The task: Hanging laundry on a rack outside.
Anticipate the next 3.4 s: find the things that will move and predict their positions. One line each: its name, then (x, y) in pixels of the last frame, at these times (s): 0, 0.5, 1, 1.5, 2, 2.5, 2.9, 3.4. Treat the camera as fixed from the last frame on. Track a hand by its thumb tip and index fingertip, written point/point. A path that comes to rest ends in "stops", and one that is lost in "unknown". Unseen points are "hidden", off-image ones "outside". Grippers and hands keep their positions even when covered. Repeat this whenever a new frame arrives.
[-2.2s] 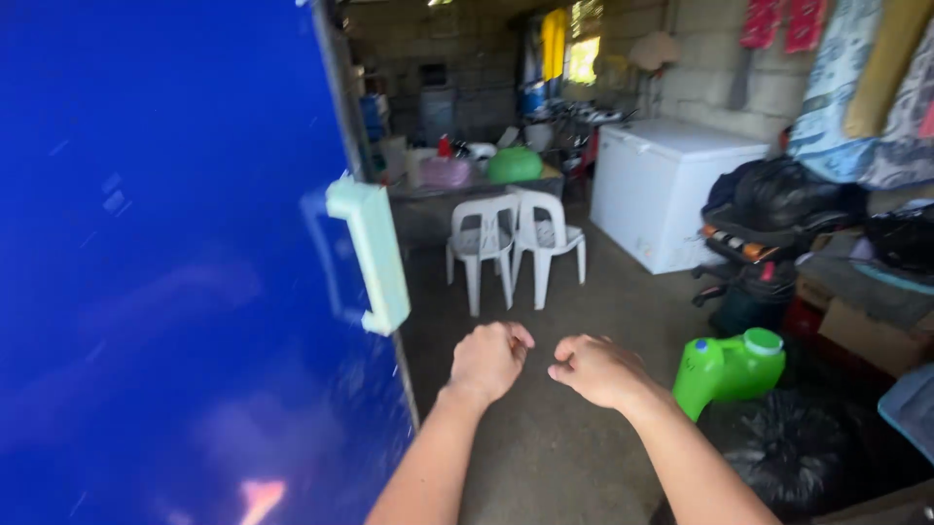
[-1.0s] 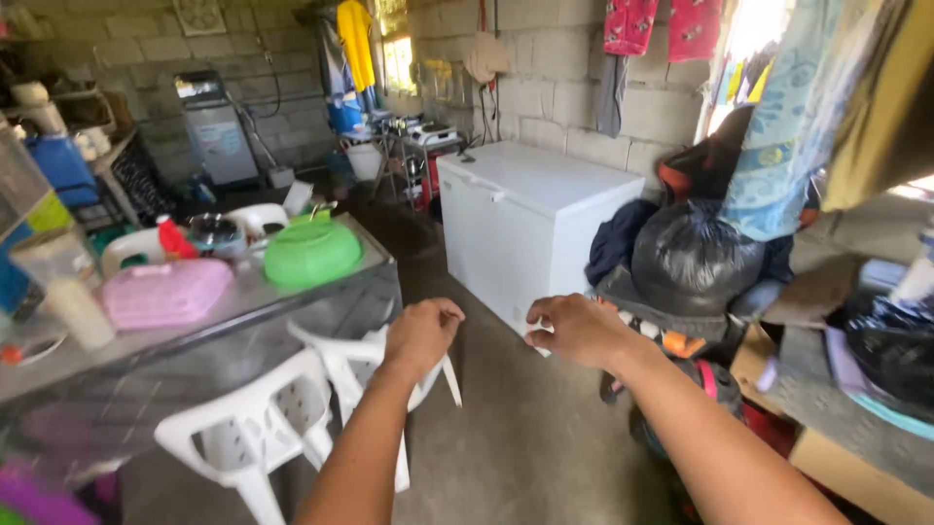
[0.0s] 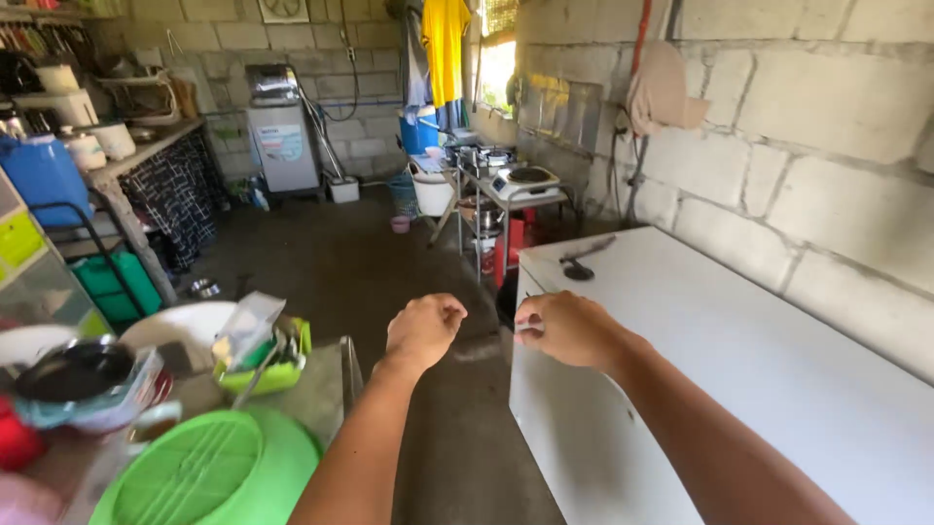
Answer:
left hand: (457, 312)/(461, 312) (404, 221)/(407, 222) (363, 164)/(365, 166) (352, 136)/(355, 138) (337, 116)/(341, 119) (361, 100)/(363, 102) (378, 83)/(381, 85) (408, 73)/(410, 70)
right hand: (520, 341)/(522, 327) (441, 212)/(442, 206) (405, 157)/(407, 155) (384, 132)/(386, 131) (371, 114)/(373, 114) (387, 93)/(389, 94) (390, 78)/(394, 78) (408, 52)/(414, 52)

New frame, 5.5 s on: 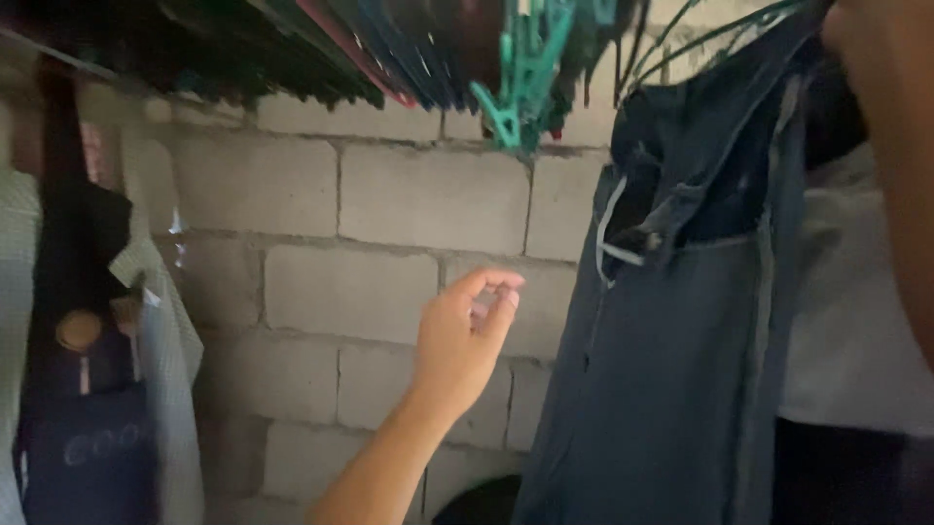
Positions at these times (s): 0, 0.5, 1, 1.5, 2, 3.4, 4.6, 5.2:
blue jeans on a green hanger: hidden hidden (785, 290) (660, 366) (698, 406) (645, 383) (537, 357) (542, 350)
bunch of inside-out jeans on hangers: (854, 335) (854, 335) (854, 335) (854, 335) (758, 232) (837, 308) (644, 360) (650, 356)
denim jacket on a green hanger: (753, 395) (753, 395) (753, 395) (753, 395) (753, 395) (753, 395) (807, 204) (796, 197)
left hand: (514, 293)/(518, 278) (540, 306)/(548, 298) outside (666, 29)/(644, 71) (683, 73)/(658, 115) (687, 27)/(603, 75) (601, 81)/(563, 143) (609, 71)/(579, 132)

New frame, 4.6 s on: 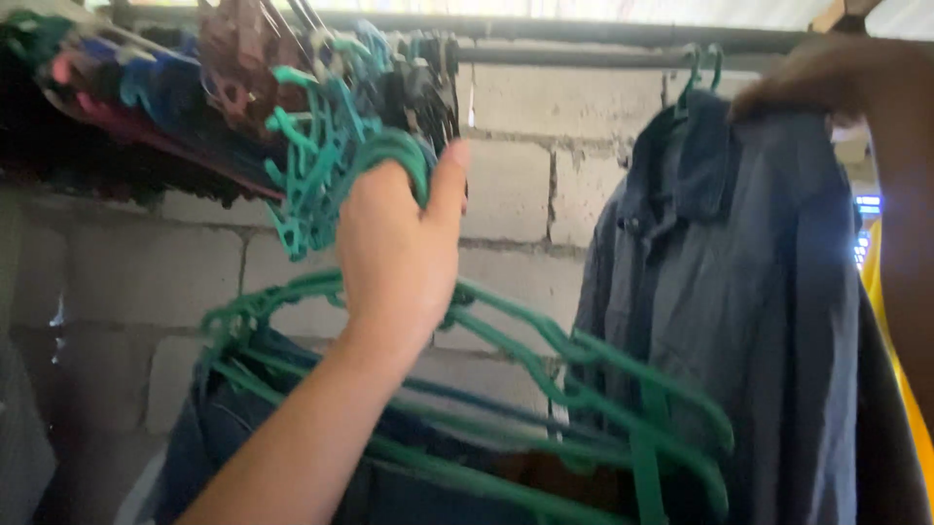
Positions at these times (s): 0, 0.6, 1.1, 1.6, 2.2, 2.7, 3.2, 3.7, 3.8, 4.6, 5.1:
blue jeans on a green hanger: (394, 474) (394, 467) (441, 512) outside hidden hidden hidden hidden hidden hidden hidden
bunch of inside-out jeans on hangers: (525, 474) (530, 473) (548, 487) outside hidden hidden hidden hidden hidden hidden hidden
denim jacket on a green hanger: (730, 277) (715, 269) (746, 338) hidden hidden hidden hidden hidden hidden hidden hidden
left hand: (465, 151)/(438, 215) (469, 141)/(453, 203) (482, 113)/(474, 174) (562, 150)/(478, 216) unknown
right hand: (729, 111)/(779, 94) (776, 94)/(770, 102) (713, 221)/(660, 167) unknown

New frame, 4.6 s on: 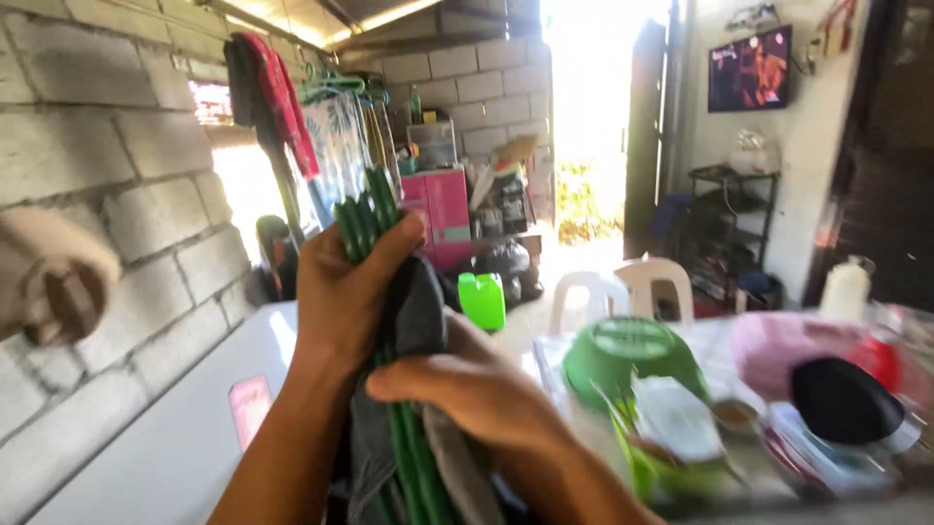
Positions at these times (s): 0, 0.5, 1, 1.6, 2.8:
blue jeans on a green hanger: hidden hidden hidden (498, 179) (581, 152)
denim jacket on a green hanger: (430, 408) (446, 243) (463, 194) (537, 174) (614, 143)
left hand: (413, 227)/(412, 235) (447, 160)/(449, 163) (462, 141)/(462, 146) (536, 131)/(540, 134) (606, 115)/(610, 117)
right hand: (382, 380)/(373, 346) (427, 224)/(423, 216) (449, 182)/(444, 178) (540, 174)/(545, 177) (618, 148)/(625, 150)

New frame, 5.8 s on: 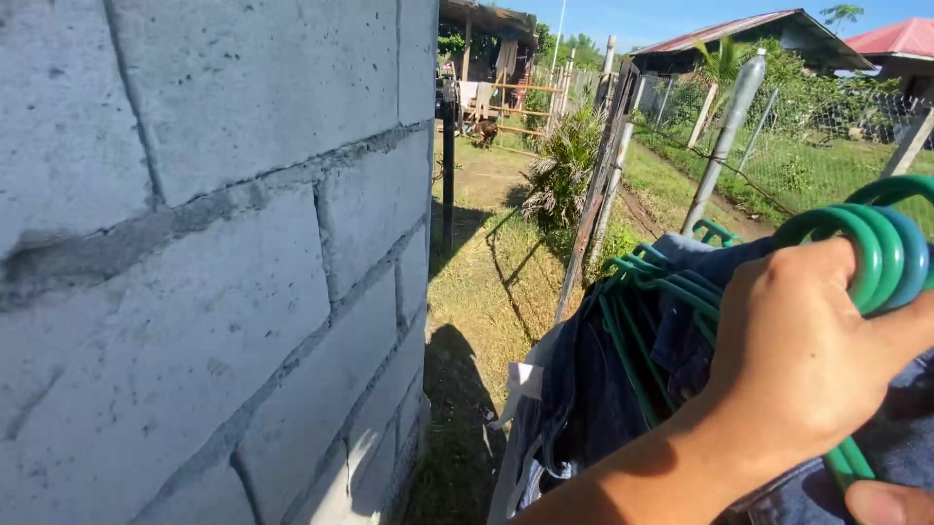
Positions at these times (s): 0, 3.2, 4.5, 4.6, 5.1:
blue jeans on a green hanger: (598, 408) (303, 84) (316, 97) (315, 95) (307, 97)
denim jacket on a green hanger: (773, 394) (344, 73) (326, 59) (325, 59) (321, 68)
left hand: outside/(861, 340) (326, 52)/(327, 59) (315, 50)/(322, 59) (313, 53)/(319, 62) (309, 55)/(318, 63)

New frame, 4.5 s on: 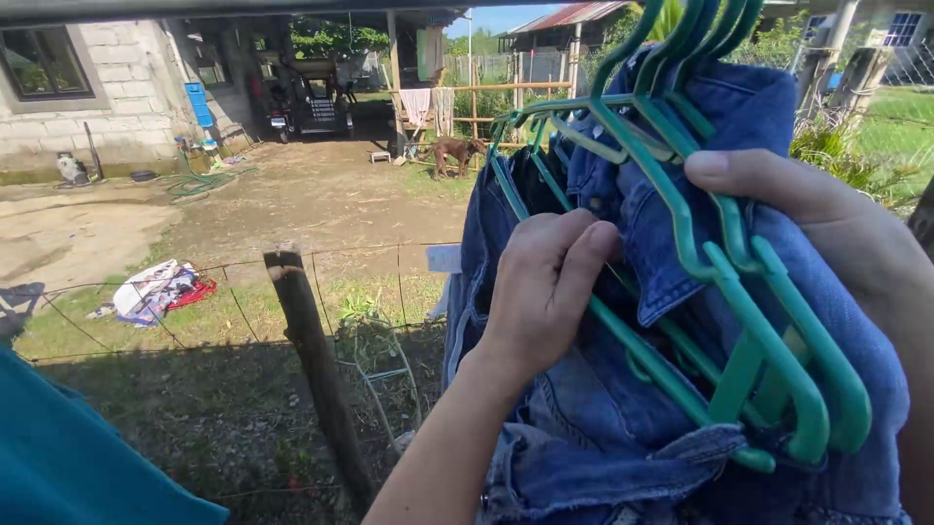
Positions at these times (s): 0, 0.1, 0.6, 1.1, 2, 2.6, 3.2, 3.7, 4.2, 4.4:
blue jeans on a green hanger: (584, 452) (586, 454) (545, 485) outside (584, 476) outside (537, 488) outside hidden hidden
bunch of inside-out jeans on hangers: (657, 372) (675, 376) outside (643, 522) outside stops
denim jacket on a green hanger: (788, 292) (809, 302) (834, 397) (906, 432) stops
inside-out jeans with white pockets on a green hanger: hidden hidden hidden (933, 523) outside outside stops
left hand: (603, 216)/(597, 247) (604, 238)/(604, 273) (570, 264)/(601, 281) (628, 316)/(587, 239) outside (884, 479)/(845, 482) (609, 453)/(587, 414) unknown
right hand: (699, 171)/(681, 197) (707, 175)/(688, 204) (836, 209)/(769, 181) outside/(897, 189) outside (657, 225)/(669, 175) (595, 125)/(605, 143) unknown

